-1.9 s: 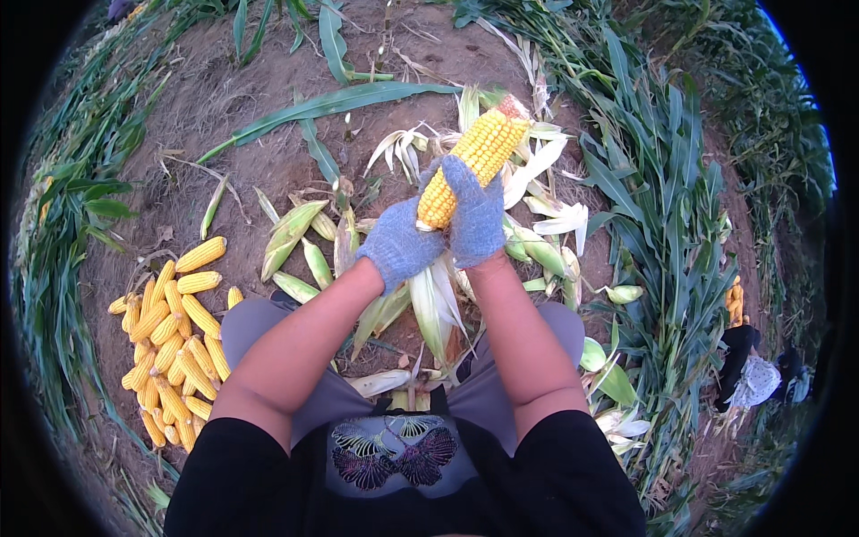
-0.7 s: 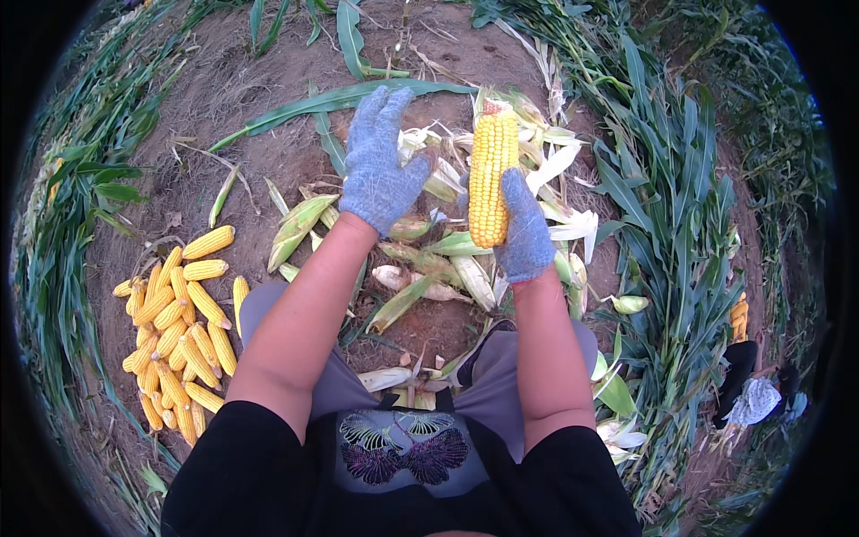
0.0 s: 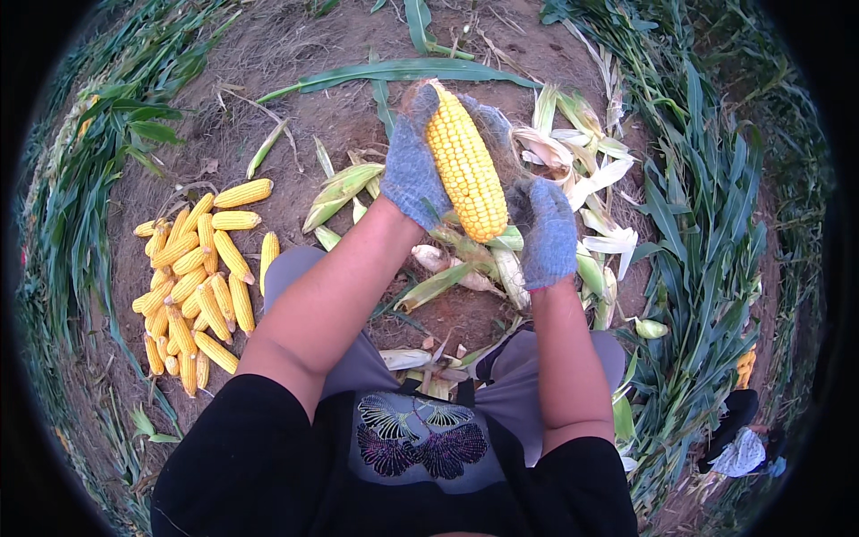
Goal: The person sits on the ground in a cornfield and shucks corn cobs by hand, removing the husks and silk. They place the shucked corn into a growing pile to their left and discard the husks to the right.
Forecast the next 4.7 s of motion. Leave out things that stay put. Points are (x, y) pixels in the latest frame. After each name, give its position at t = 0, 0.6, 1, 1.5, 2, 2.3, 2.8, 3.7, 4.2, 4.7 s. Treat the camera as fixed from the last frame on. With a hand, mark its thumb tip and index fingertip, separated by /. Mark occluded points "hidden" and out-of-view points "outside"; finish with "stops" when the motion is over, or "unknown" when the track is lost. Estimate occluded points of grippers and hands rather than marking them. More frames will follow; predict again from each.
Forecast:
yellow corn cob: (466, 164) (505, 173) (545, 171) hidden hidden hidden hidden hidden hidden hidden
ear of corn: (360, 211) (360, 211) (360, 211) (360, 211) (360, 211) (359, 226) (358, 250) (477, 153) (493, 161) (484, 165)
left hand: (420, 86)/(463, 103) (469, 135)/(476, 122) (485, 297)/(489, 285) (403, 168)/(399, 142) (269, 96)/(288, 88) (252, 106)/(273, 99) (250, 102)/(274, 92) (414, 107)/(429, 103) (456, 114)/(463, 114) (449, 114)/(461, 111)
right hand: (537, 186)/(526, 181) (532, 190)/(509, 178) (548, 170)/(536, 166) (454, 196)/(461, 181) (377, 240)/(386, 230) (362, 236)/(378, 212) (365, 242)/(382, 217) (522, 222)/(524, 155) (485, 222)/(514, 183) (475, 223)/(512, 182)

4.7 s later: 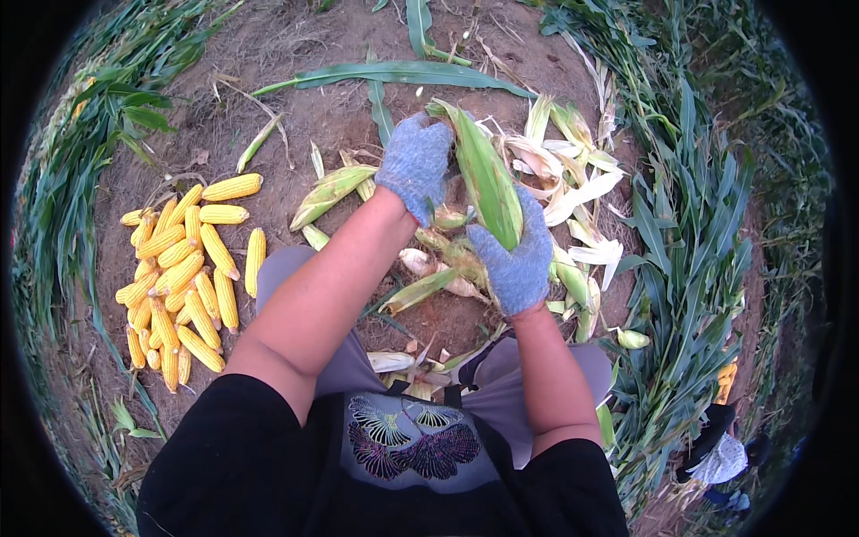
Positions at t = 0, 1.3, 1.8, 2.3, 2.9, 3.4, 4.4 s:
ear of corn: (486, 175) (549, 191) (553, 179) (488, 194) (508, 197) (491, 164) (565, 194)
left hand: (450, 120)/(462, 118) (470, 150)/(487, 149) (418, 116)/(423, 110) (477, 152)/(486, 155) (463, 137)/(492, 152) (433, 118)/(464, 122) (519, 227)/(530, 202)
right hand: (470, 231)/(508, 192) (573, 179)/(541, 161) (524, 193)/(536, 187) (461, 237)/(490, 187) (492, 239)/(531, 178) (471, 202)/(516, 161) (595, 186)/(569, 164)

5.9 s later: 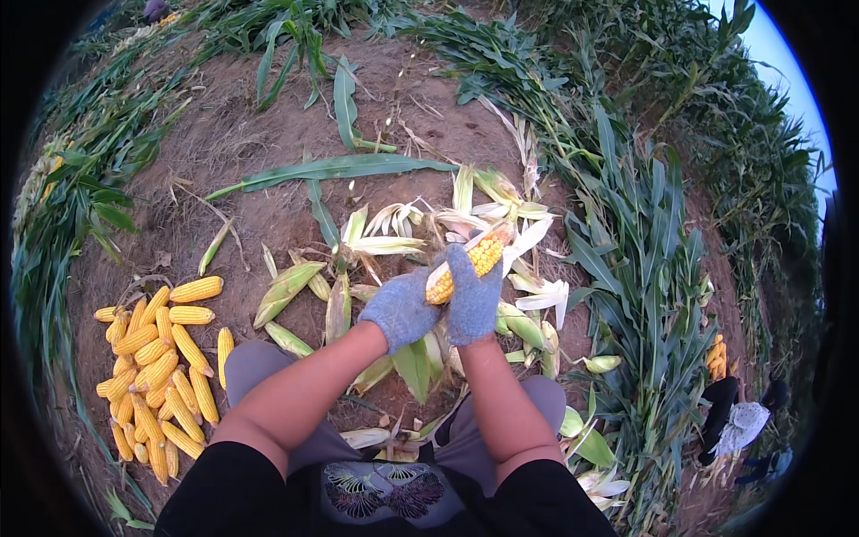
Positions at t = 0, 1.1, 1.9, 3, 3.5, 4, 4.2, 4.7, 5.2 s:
ear of corn: (468, 263) (447, 259) (428, 258) (463, 246) (458, 241) (480, 258) (488, 253) hidden hidden
bunch of corn husk leaves: (416, 360) hidden (386, 275) stops
left hand: (441, 304)/(439, 283) (406, 235)/(409, 218) (382, 217)/(399, 212) (405, 248)/(400, 245) (445, 290)/(440, 277) (448, 338)/(448, 331) (419, 342)/(423, 331) (327, 239)/(315, 233) (270, 218)/(259, 197)
right hand: (450, 254)/(470, 237) (433, 279)/(460, 240) (456, 260)/(417, 263) (481, 254)/(453, 248) (463, 257)/(454, 241) (501, 254)/(476, 253) (491, 246)/(481, 240) (407, 270)/(410, 262) (338, 380)/(339, 369)

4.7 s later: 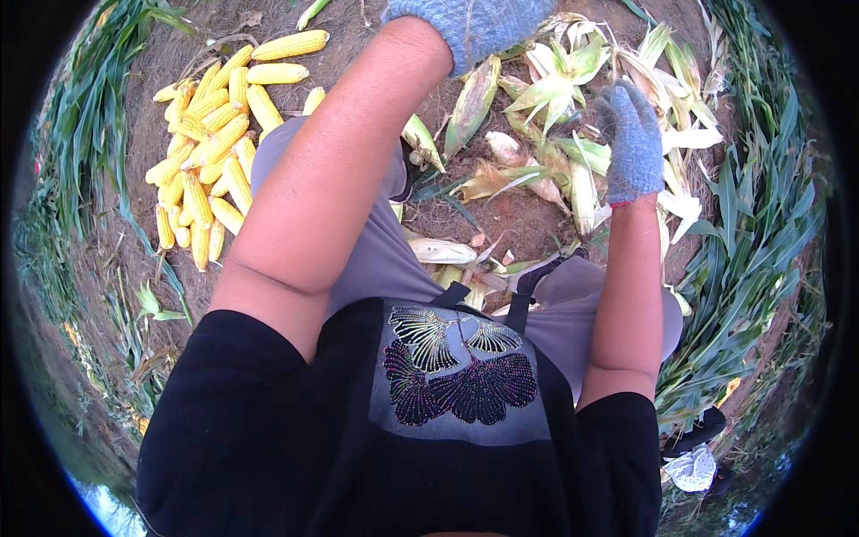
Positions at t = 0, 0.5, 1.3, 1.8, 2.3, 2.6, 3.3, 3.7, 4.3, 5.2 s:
ear of corn: (421, 141) (421, 141) (423, 134) (433, 122) (603, 28) (619, 50) (634, 50) (640, 50) (629, 60) (693, 93)
left hand: outside outside outside outside outside outside outside outside (588, 0)/(604, 1) (625, 25)/(641, 26)
right hand: (614, 94)/(611, 84) (444, 176)/(449, 162) (433, 171)/(440, 170) (471, 151)/(472, 169) (626, 158)/(611, 152) (589, 149)/(585, 128) (590, 135)/(625, 111) (574, 122)/(597, 103) (594, 112)/(640, 92) (670, 83)/(678, 86)

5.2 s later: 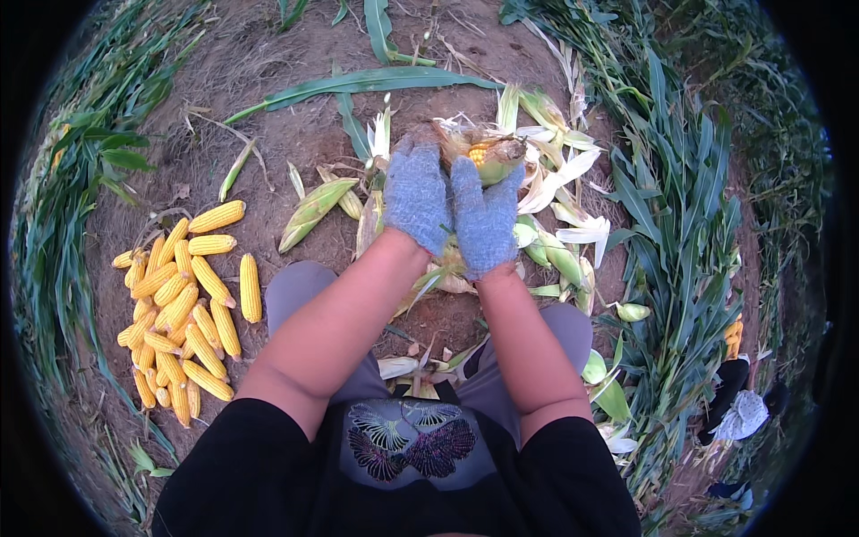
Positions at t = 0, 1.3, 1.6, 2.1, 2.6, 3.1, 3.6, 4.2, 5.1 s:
ear of corn: (486, 157) (527, 177) (526, 178) (511, 177) (543, 167) (515, 173) (529, 169) (451, 194) (465, 198)
left hand: (427, 133)/(442, 124) (482, 237)/(490, 198) (475, 245)/(475, 230) (476, 222)/(485, 231) (494, 217)/(493, 218) (509, 254)/(493, 251) (471, 296)/(444, 268) (443, 159)/(454, 141) (459, 166)/(456, 158)
right hand: (472, 159)/(497, 148) (570, 140)/(534, 132) (578, 142)/(546, 135) (557, 144)/(541, 140) (512, 155)/(538, 145) (528, 141)/(509, 140) (515, 151)/(536, 143) (415, 228)/(451, 174) (430, 221)/(472, 169)

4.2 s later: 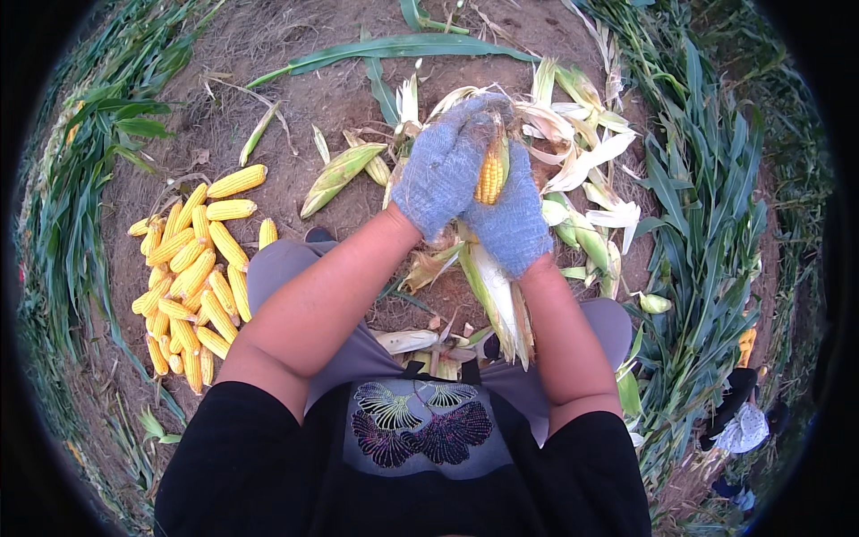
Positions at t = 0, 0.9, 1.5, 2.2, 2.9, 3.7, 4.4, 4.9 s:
ear of corn: (493, 164) (506, 170) (496, 148) (563, 148) (513, 147) (506, 170) (585, 149) (483, 142)
left hand: (487, 126)/(498, 109) (504, 135)/(498, 127) (465, 106)/(475, 106) (427, 88)/(451, 94) (525, 151)/(511, 102) (460, 104)/(470, 102) (459, 92)/(438, 73) (467, 95)/(479, 95)
right hand: (451, 197)/(492, 143) (468, 191)/(515, 139) (488, 168)/(519, 137) (593, 142)/(576, 126) (503, 182)/(521, 139) (518, 169)/(517, 140) (587, 148)/(598, 127) (479, 178)/(518, 125)

